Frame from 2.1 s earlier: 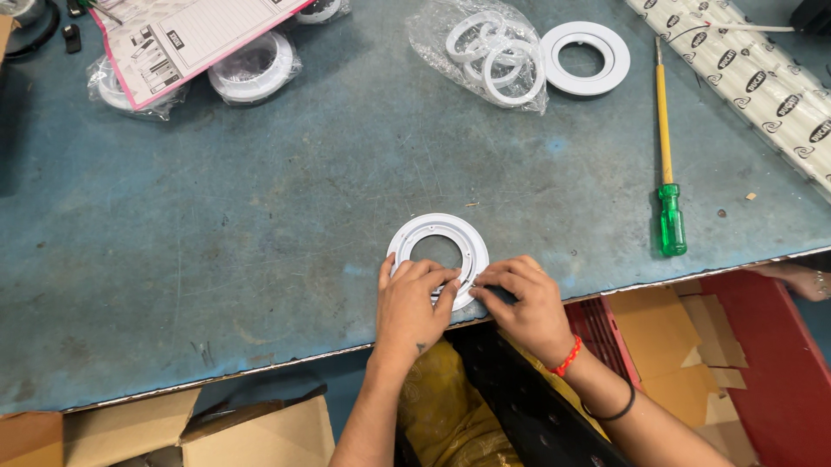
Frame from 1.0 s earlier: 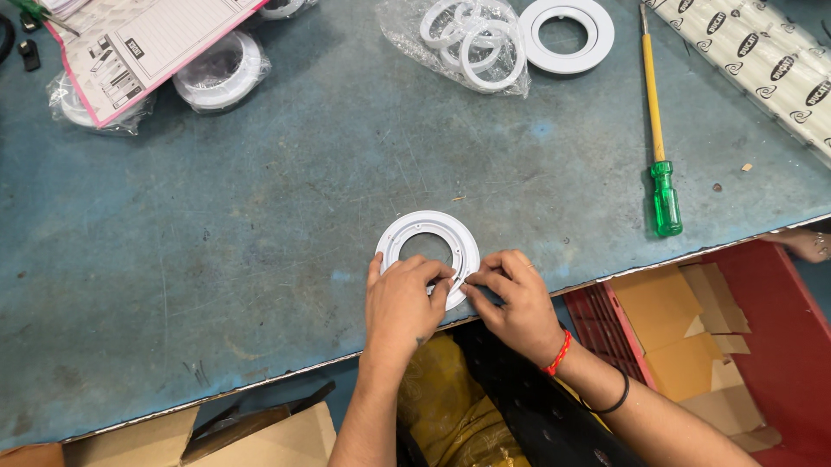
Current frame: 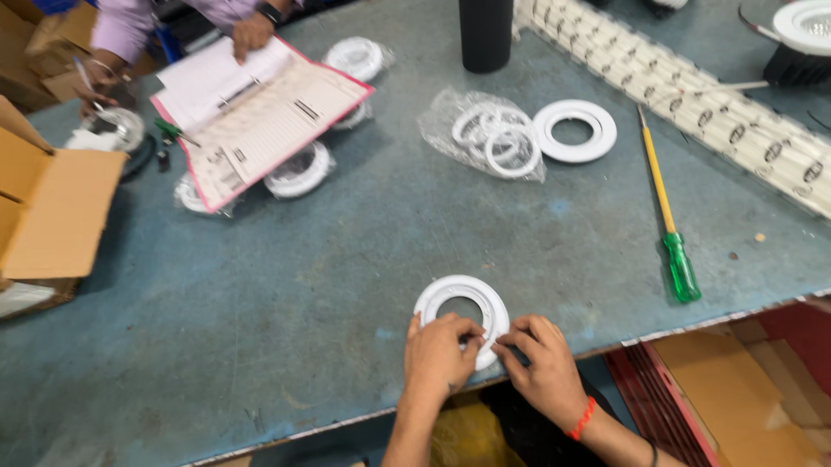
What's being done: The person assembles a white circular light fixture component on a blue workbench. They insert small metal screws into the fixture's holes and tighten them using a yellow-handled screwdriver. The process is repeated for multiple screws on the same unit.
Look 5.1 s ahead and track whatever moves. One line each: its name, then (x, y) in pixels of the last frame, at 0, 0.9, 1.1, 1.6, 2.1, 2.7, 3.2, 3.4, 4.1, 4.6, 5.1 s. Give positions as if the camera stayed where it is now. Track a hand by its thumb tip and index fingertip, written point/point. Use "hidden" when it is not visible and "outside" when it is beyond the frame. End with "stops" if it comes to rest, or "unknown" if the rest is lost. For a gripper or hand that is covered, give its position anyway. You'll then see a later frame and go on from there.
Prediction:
long yellow screwdriver with green handle: (665, 208) (665, 208) (665, 208) (665, 208) (665, 208) (665, 208) (665, 208) (665, 208) (659, 197) (694, 295) (685, 410)
right hand: (498, 351)/(504, 339) (497, 351)/(502, 339) (498, 350)/(501, 340) (499, 346)/(504, 338) (499, 345)/(505, 337) (502, 347)/(506, 336) (629, 249)/(652, 228) (588, 289)/(597, 269) (662, 253)/(688, 222) (719, 362)/(720, 346) (734, 465)/(747, 453)

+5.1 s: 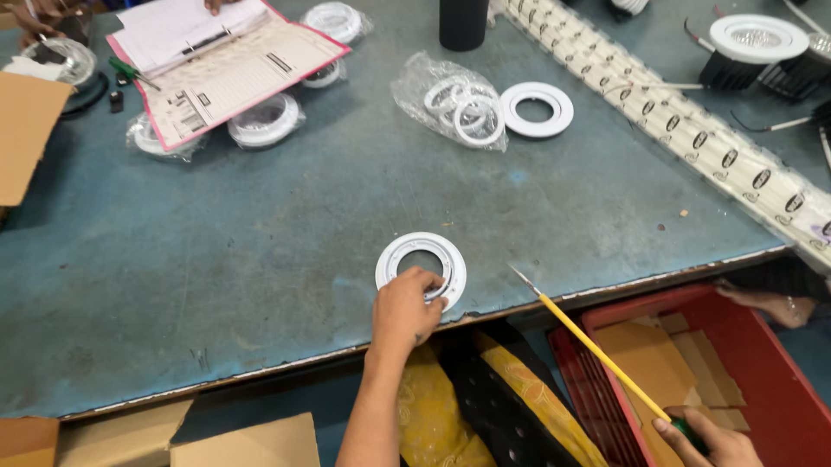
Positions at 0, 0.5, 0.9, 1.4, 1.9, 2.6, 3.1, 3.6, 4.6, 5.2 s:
long yellow screwdriver with green handle: (621, 375) (593, 371) (596, 371) (622, 351) (556, 218) stops
right hand: (658, 422)/(669, 413) (638, 412)/(643, 396) (641, 408)/(642, 391) (657, 394)/(666, 384) (595, 264)/(602, 245) (461, 309)/(467, 298) (460, 305)/(470, 297) (481, 299)/(477, 280) (481, 302)/(467, 289) (471, 302)/(474, 293)

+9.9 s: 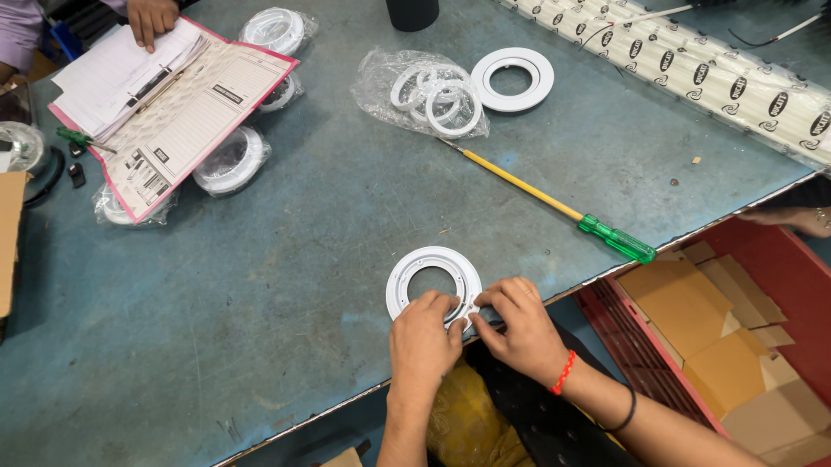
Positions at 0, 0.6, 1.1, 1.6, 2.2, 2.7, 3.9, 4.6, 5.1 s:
long yellow screwdriver with green handle: (547, 198) (547, 198) (609, 284) (637, 370) (618, 370) (621, 368) (618, 364) (631, 284) (572, 204)
right hand: (473, 318)/(479, 303) (512, 279)/(527, 262) (639, 336)/(638, 295) (695, 409)/(678, 379) (669, 400)/(650, 374) (672, 398)/(651, 376) (662, 395)/(643, 368) (570, 297)/(563, 277) (548, 279)/(551, 259)

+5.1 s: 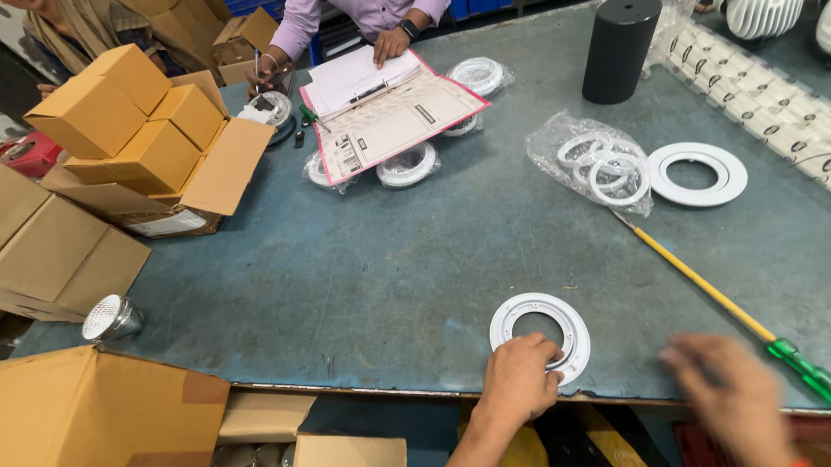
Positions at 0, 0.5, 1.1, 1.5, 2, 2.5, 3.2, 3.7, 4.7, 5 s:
long yellow screwdriver with green handle: (727, 305) (727, 305) (727, 305) (727, 305) (727, 305) (727, 305) (727, 305) (727, 305) (727, 305) (744, 336)
right hand: (672, 363)/(682, 344) (572, 384)/(583, 369) (576, 370)/(582, 366) (577, 367)/(584, 363) (575, 367)/(577, 364) (575, 368)/(580, 361) (571, 369)/(579, 363) (574, 367)/(579, 358) (725, 325)/(757, 293) (789, 399)/(801, 380)

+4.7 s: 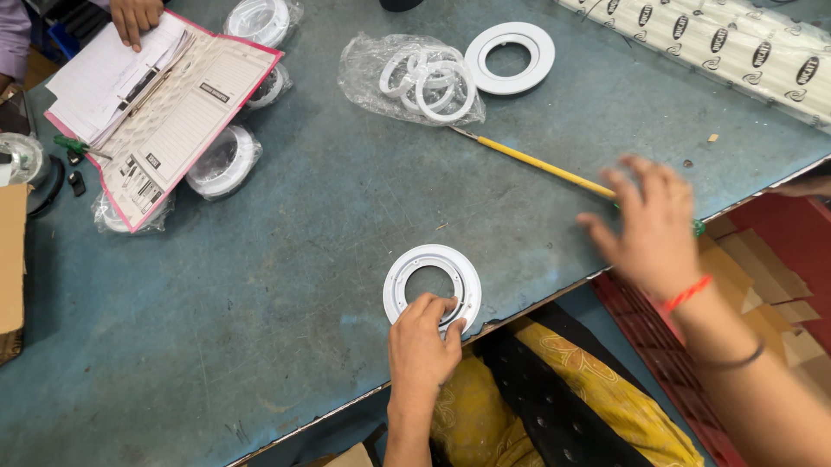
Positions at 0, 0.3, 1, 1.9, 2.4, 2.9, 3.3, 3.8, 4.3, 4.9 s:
long yellow screwdriver with green handle: (579, 180) (608, 216) (663, 351) (647, 342) (647, 341) (647, 345) (647, 343) (651, 335) (650, 323) (651, 326)
right hand: (588, 218)/(604, 178) (652, 260)/(658, 238) (741, 389)/(722, 361) (727, 382)/(709, 351) (730, 383)/(711, 345) (727, 386)/(710, 352) (726, 383)/(709, 350) (736, 374)/(715, 339) (728, 353)/(711, 325) (720, 349)/(707, 328)

